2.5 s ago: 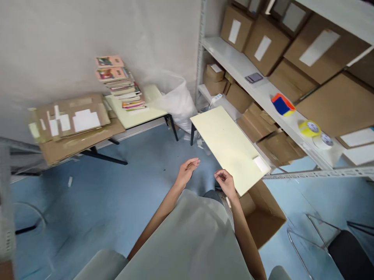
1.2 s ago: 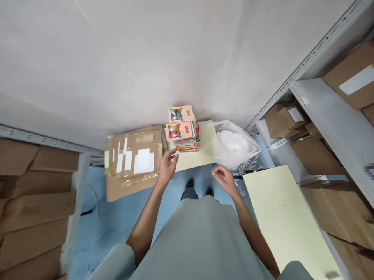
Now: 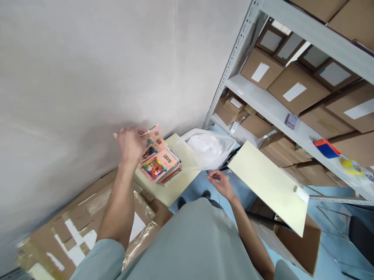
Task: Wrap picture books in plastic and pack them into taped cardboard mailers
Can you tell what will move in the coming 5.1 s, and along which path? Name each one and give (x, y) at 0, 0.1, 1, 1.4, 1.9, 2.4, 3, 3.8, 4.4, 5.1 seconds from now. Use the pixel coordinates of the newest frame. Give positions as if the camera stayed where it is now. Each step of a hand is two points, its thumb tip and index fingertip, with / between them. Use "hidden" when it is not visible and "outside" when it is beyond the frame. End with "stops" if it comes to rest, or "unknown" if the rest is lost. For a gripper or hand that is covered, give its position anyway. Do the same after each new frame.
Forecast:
pink picture book: (152, 135) (169, 139) (290, 162) (294, 160) (297, 163) (297, 160) (290, 159) (298, 156) (303, 156) (297, 159)
right hand: (207, 176)/(209, 178) (212, 174)/(213, 176) (296, 165)/(289, 167) (289, 166)/(288, 164) (306, 166)/(296, 167) (303, 163)/(293, 163) (297, 161)/(285, 164) (309, 159)/(298, 159) (310, 161)/(304, 163) (305, 163)/(296, 161)

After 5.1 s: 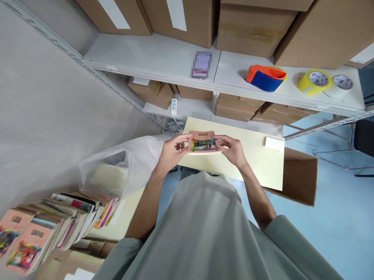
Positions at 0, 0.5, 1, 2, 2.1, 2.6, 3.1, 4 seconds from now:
pink picture book: (203, 142) (201, 143) (201, 140) (191, 143) (184, 145) (193, 142) (198, 141) (193, 127)
left hand: (195, 144)/(192, 139) (190, 139)/(185, 152) (194, 146)/(193, 140) (186, 147)/(185, 144) (185, 147)/(185, 143) (185, 147)/(185, 143) (191, 143)/(192, 140) (159, 159)/(159, 156)
right hand: (213, 144)/(212, 140) (209, 141)/(215, 154) (204, 143)/(207, 140) (192, 152)/(193, 151) (187, 157)/(186, 157) (198, 144)/(201, 145) (201, 143)/(203, 143) (184, 146)/(186, 145)

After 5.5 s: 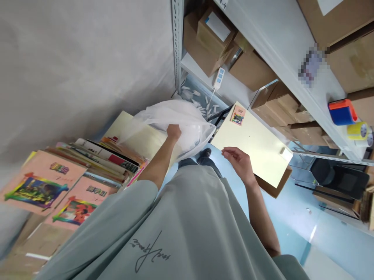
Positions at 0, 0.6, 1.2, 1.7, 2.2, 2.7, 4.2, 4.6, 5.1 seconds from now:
translucent white plastic wrapping sheet: (184, 134) (182, 148) (225, 133) (284, 137) (290, 152) (269, 148) (252, 143) (256, 143) (256, 143)
left hand: (179, 130)/(178, 127) (168, 146)/(173, 146) (190, 120)/(147, 75) (256, 113)/(249, 111) (270, 127)/(265, 126) (251, 130)/(248, 130) (247, 148)/(245, 133) (236, 124)/(227, 116) (232, 115)/(230, 116)
right hand: (224, 152)/(223, 150) (188, 143)/(186, 136) (247, 144)/(246, 142) (291, 153)/(287, 156) (296, 162)/(290, 161) (279, 155)/(281, 157) (256, 153)/(260, 149) (241, 132)/(242, 124) (236, 129)/(235, 123)

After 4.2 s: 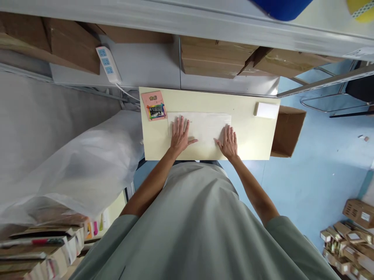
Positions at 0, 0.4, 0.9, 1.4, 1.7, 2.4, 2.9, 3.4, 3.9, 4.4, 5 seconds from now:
pink picture book: (154, 106) (153, 105) (156, 104) (199, 118) (213, 130) (211, 130) (211, 130) (209, 130) (209, 130) (209, 128) (202, 132)
translucent white plastic wrapping sheet: (200, 131) (199, 131) (199, 131) (199, 131) (199, 131) (200, 130) (199, 130) (194, 128) (193, 128) (191, 128) (189, 131)
left hand: (199, 139)/(188, 120) (163, 119)/(148, 114) (150, 111)/(149, 113) (191, 125)/(190, 127) (206, 137)/(204, 138) (205, 137)/(204, 138) (203, 138)/(203, 138) (207, 135)/(204, 133) (211, 137)/(210, 137) unknown
right hand: (216, 139)/(224, 127) (171, 130)/(169, 117) (164, 129)/(164, 118) (205, 128)/(203, 128) (218, 138)/(217, 140) (227, 136)/(229, 135) (223, 136)/(223, 138) (212, 134)/(208, 132) (216, 120)/(217, 120) (216, 120)/(213, 117) (205, 118)/(204, 117)

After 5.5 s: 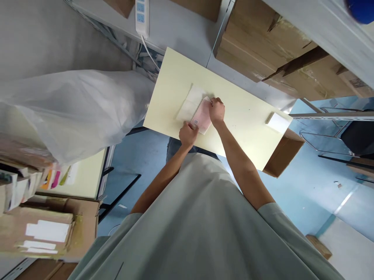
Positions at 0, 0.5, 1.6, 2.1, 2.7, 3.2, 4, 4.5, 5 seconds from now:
pink picture book: (203, 116) (206, 114) (197, 106) (192, 105) (188, 99) (174, 80) (174, 85) stops
translucent white plastic wrapping sheet: (197, 110) (202, 111) (197, 105) (192, 104) (188, 98) (175, 79) (174, 85) stops
left hand: (197, 127)/(193, 126) (201, 117)/(203, 108) (182, 110)/(188, 103) (179, 117)/(184, 110) (174, 113)/(184, 105) (164, 97)/(170, 88) (149, 145)/(157, 144) (88, 206)/(96, 201) (72, 231)/(47, 227)
right hand: (210, 101)/(207, 102) (215, 121)/(217, 116) (190, 111)/(192, 108) (191, 112)/(190, 109) (194, 118)/(194, 109) (180, 101)/(182, 92) (179, 139)/(174, 140) (122, 191)/(125, 190) (53, 255)/(64, 249)

